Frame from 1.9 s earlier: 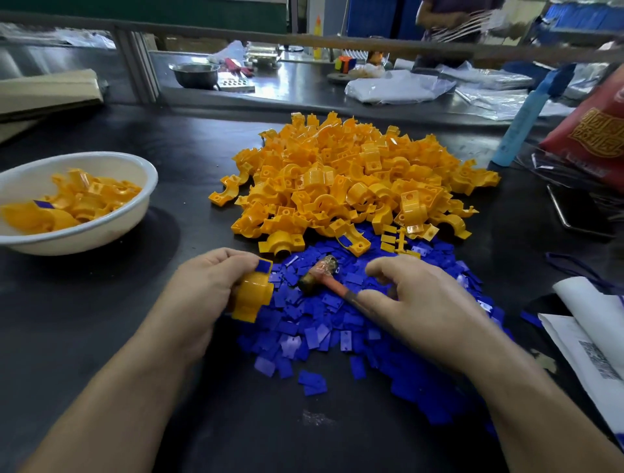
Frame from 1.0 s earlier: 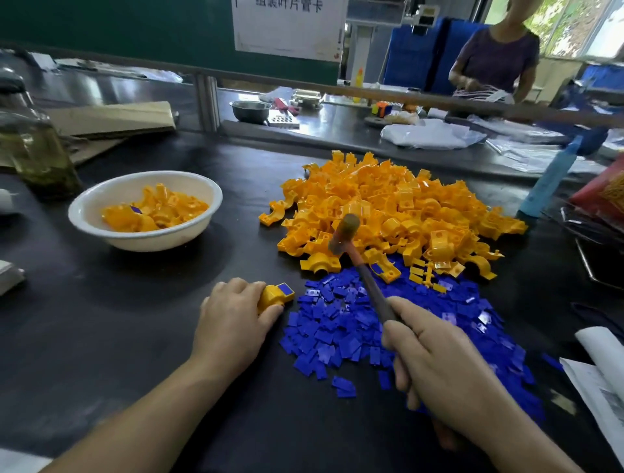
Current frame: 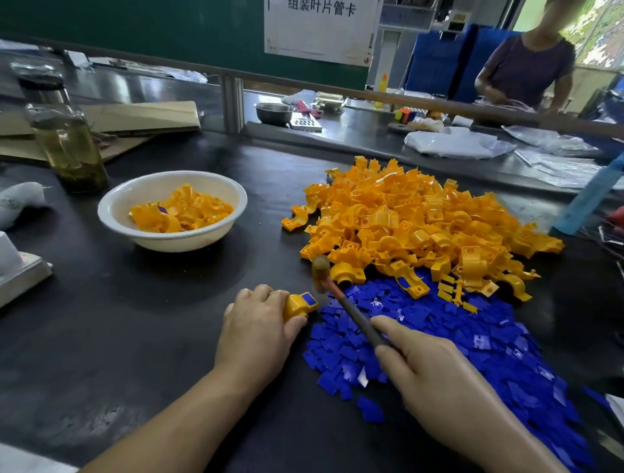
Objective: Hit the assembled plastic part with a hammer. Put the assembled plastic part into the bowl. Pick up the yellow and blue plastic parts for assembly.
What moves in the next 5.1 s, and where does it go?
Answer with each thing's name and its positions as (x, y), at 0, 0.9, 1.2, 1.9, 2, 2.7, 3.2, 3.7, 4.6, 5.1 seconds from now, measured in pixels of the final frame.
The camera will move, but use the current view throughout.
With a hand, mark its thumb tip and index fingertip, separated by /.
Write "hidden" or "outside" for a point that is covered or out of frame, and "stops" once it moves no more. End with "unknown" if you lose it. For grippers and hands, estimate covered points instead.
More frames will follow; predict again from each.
small hammer: (363, 324) (446, 317) (439, 308) (422, 288) stops
yellow plastic clamp: (347, 273) (347, 273) (339, 271) (344, 287) (346, 290) (345, 295) (366, 288) (386, 304) (405, 325) (389, 335)
small blue plastic plate: hidden hidden hidden hidden hidden hidden hidden (415, 303) (411, 296) (396, 310)
left hand: (306, 307)/(290, 289) (201, 192)/(243, 211) (283, 246)/(309, 264) (342, 285)/(342, 256) (334, 284)/(330, 254) (349, 305)/(346, 274) (359, 308)/(370, 288) (389, 315)/(391, 307) (412, 325)/(405, 324) (389, 306)/(397, 309)
right hand: (374, 339)/(361, 323) (433, 321)/(431, 292) (343, 272)/(342, 240) (350, 300)/(339, 268) (351, 301)/(344, 276) (383, 336)/(385, 328) (419, 294)/(404, 296) (421, 299)/(416, 281) (423, 298)/(411, 291) (407, 311)/(395, 298)

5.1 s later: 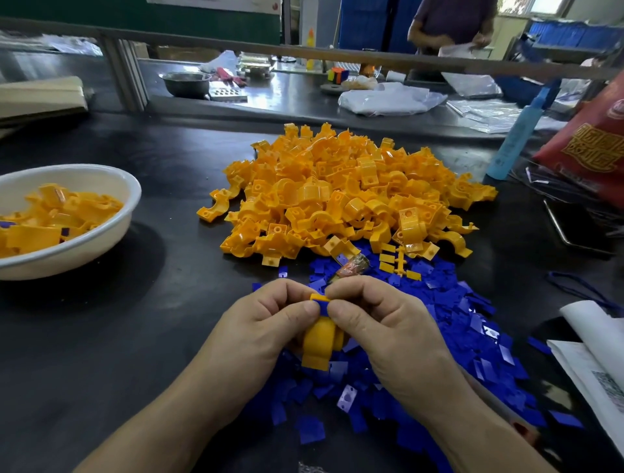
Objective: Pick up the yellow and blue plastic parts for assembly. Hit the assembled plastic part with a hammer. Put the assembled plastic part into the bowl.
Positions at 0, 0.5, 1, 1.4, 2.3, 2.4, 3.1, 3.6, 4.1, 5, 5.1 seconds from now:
small hammer: (355, 266) (355, 266) (393, 319) (406, 331) (280, 349) (284, 321) (369, 320) (337, 287) stops
yellow plastic clamp: (320, 336) (317, 337) (212, 325) (222, 314) (227, 316) (232, 313) (216, 299) (126, 254) (27, 206) stops
small blue plastic plate: (322, 307) (319, 307) (226, 303) (226, 307) (237, 305) (238, 305) (224, 287) (132, 256) (29, 222) stops
left hand: (314, 304)/(326, 304) (319, 300)/(323, 305) (214, 288)/(216, 300) (236, 319)/(210, 302) (232, 318)/(213, 305) (230, 316)/(211, 303) (212, 299)/(202, 312) (12, 163)/(91, 193) (233, 276)/(240, 268) (270, 300)/(264, 253) (268, 300)/(268, 254)
right hand: (332, 309)/(318, 293) (327, 304)/(316, 294) (396, 308)/(398, 277) (416, 351)/(418, 336) (295, 368)/(284, 342) (295, 345)/(280, 313) (375, 345)/(376, 295) (384, 323)/(380, 272) (274, 251)/(266, 212) (269, 372)/(277, 313) (282, 352)/(284, 317)

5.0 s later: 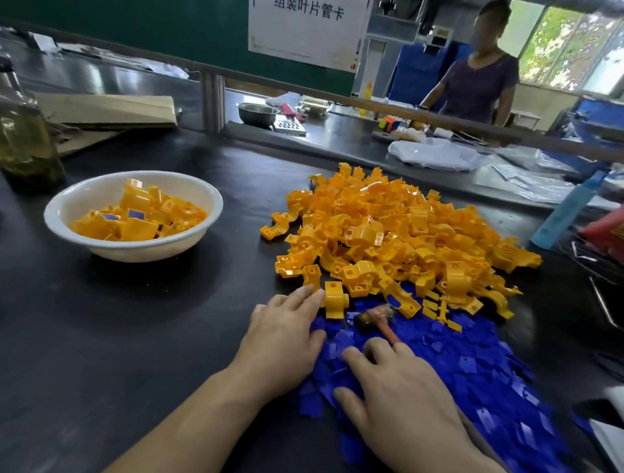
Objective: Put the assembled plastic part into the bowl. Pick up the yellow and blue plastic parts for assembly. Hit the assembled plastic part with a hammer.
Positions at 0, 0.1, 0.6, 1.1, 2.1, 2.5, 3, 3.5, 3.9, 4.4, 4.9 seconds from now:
small hammer: (388, 333) (388, 333) (388, 333) (388, 333) (388, 333) (388, 333) (388, 333) (388, 333) (415, 356) (425, 376) (402, 345)
yellow plastic clamp: (335, 298) (335, 298) (330, 291) (323, 276) (396, 334) (395, 346) (378, 366) (381, 371) (292, 323) (266, 326) (267, 333)
small blue plastic plate: hidden hidden hidden hidden (407, 315) (407, 320) (389, 337) (391, 340) (307, 301) (272, 320) (275, 322)
left hand: (324, 321)/(324, 277) (323, 321)/(327, 279) (308, 289)/(328, 266) (322, 268)/(325, 277) (406, 367)/(398, 342) (409, 341)/(400, 340) (378, 323)/(390, 328) (381, 328)/(392, 333) (306, 287)/(309, 300) (291, 324)/(256, 304) (284, 335)/(260, 321)
right hand: (324, 386)/(332, 334) (336, 370)/(338, 339) (368, 348)/(370, 352) (400, 331)/(393, 333) (418, 322)/(405, 318) (416, 323)/(409, 314) (391, 336)/(388, 322) (392, 336)/(389, 322) (427, 325)/(425, 304) (437, 402)/(442, 371) (405, 392)/(400, 387)

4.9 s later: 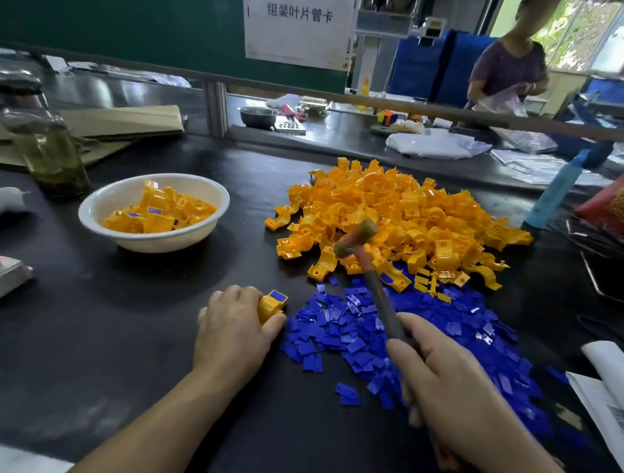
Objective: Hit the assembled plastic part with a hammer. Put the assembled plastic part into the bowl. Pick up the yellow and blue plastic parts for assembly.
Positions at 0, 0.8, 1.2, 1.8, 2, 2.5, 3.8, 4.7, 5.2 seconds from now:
small hammer: (382, 302) (317, 322) (374, 300) (428, 333) (417, 321) (478, 372) stops
yellow plastic clamp: (271, 306) (272, 307) (271, 305) (258, 268) (204, 202) hidden hidden hidden hidden
yellow plastic clamp: (323, 264) (323, 264) (323, 264) (323, 264) (323, 264) (323, 264) (331, 278) (341, 275) (362, 290)
small blue plastic plate: hidden hidden hidden hidden hidden hidden hidden (374, 292) (381, 276)
left hand: (286, 306)/(265, 296) (284, 304)/(266, 298) (281, 304)/(262, 286) (260, 253)/(264, 266) (194, 192)/(220, 198) (293, 256)/(291, 221) (330, 281)/(333, 284) (336, 270)/(340, 274) (358, 279)/(369, 294)
right hand: (383, 337)/(378, 332) (324, 337)/(324, 332) (382, 335)/(377, 309) (427, 349)/(426, 321) (415, 389)/(419, 356) (301, 358)/(291, 303) (379, 298)/(366, 294) (377, 295)/(370, 284) (391, 281)/(378, 270)

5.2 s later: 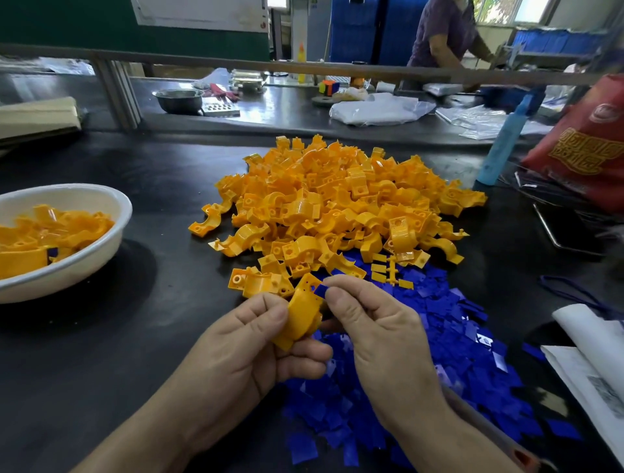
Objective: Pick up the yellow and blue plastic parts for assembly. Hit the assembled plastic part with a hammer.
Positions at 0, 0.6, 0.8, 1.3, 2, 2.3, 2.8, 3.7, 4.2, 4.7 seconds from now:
small hammer: (463, 410) (463, 410) (463, 410) (463, 410) (463, 410) (463, 410) (371, 340) (259, 393) (216, 370) (244, 366)
yellow plastic clamp: (300, 312) (312, 328) (310, 332) (304, 340) (301, 350) (296, 355) (203, 345) (197, 341) (199, 339) (201, 337)
small blue plastic plate: (321, 291) (320, 295) (320, 298) (306, 311) (300, 319) (298, 322) (220, 321) (206, 327) stops
left hand: (290, 302)/(309, 318) (307, 327)/(314, 333) (301, 316)/(315, 327) (295, 319)/(307, 307) (291, 320)/(306, 315) (297, 315)/(306, 320) (211, 310)/(220, 322) (209, 344)/(187, 322) (209, 339)/(190, 319) (208, 340)/(188, 315)
right hand: (334, 297)/(317, 281) (331, 293)/(322, 284) (329, 297)/(322, 289) (306, 313)/(313, 313) (309, 322)/(298, 302) (302, 321)/(293, 315) (367, 312)/(372, 286) (300, 390)/(285, 347) (261, 362)/(256, 354) (293, 380)/(284, 372)

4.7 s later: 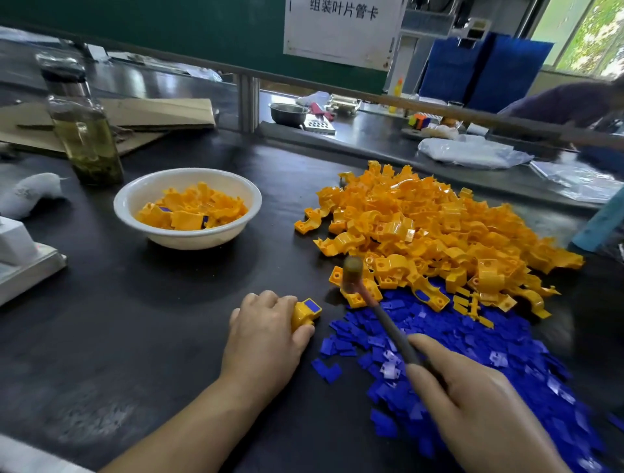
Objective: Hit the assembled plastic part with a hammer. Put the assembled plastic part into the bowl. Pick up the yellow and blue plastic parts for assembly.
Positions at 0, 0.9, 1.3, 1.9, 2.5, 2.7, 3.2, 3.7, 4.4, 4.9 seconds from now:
small hammer: (394, 332) (445, 323) (530, 407) stops
yellow plastic clamp: (305, 313) (207, 181) hidden hidden hidden hidden hidden hidden hidden hidden
yellow plastic clamp: hidden hidden hidden (378, 292) (354, 314) (362, 312) (375, 321) (387, 333) (399, 350) (401, 351)
left hand: (313, 317)/(297, 293) (202, 166)/(233, 181) (307, 258)/(315, 259) (364, 290)/(376, 280) (359, 299)/(364, 290) (363, 296)/(366, 287) (380, 311)/(376, 290) (398, 330)/(390, 305) (394, 314)/(400, 317) (406, 323)/(405, 319)
right hand: (401, 362)/(396, 353) (420, 332)/(415, 303) (360, 306)/(352, 284) (381, 309)/(368, 308) (393, 384)/(406, 336) (411, 346)/(409, 340) (413, 328)/(398, 321) (412, 321)/(403, 315) stops

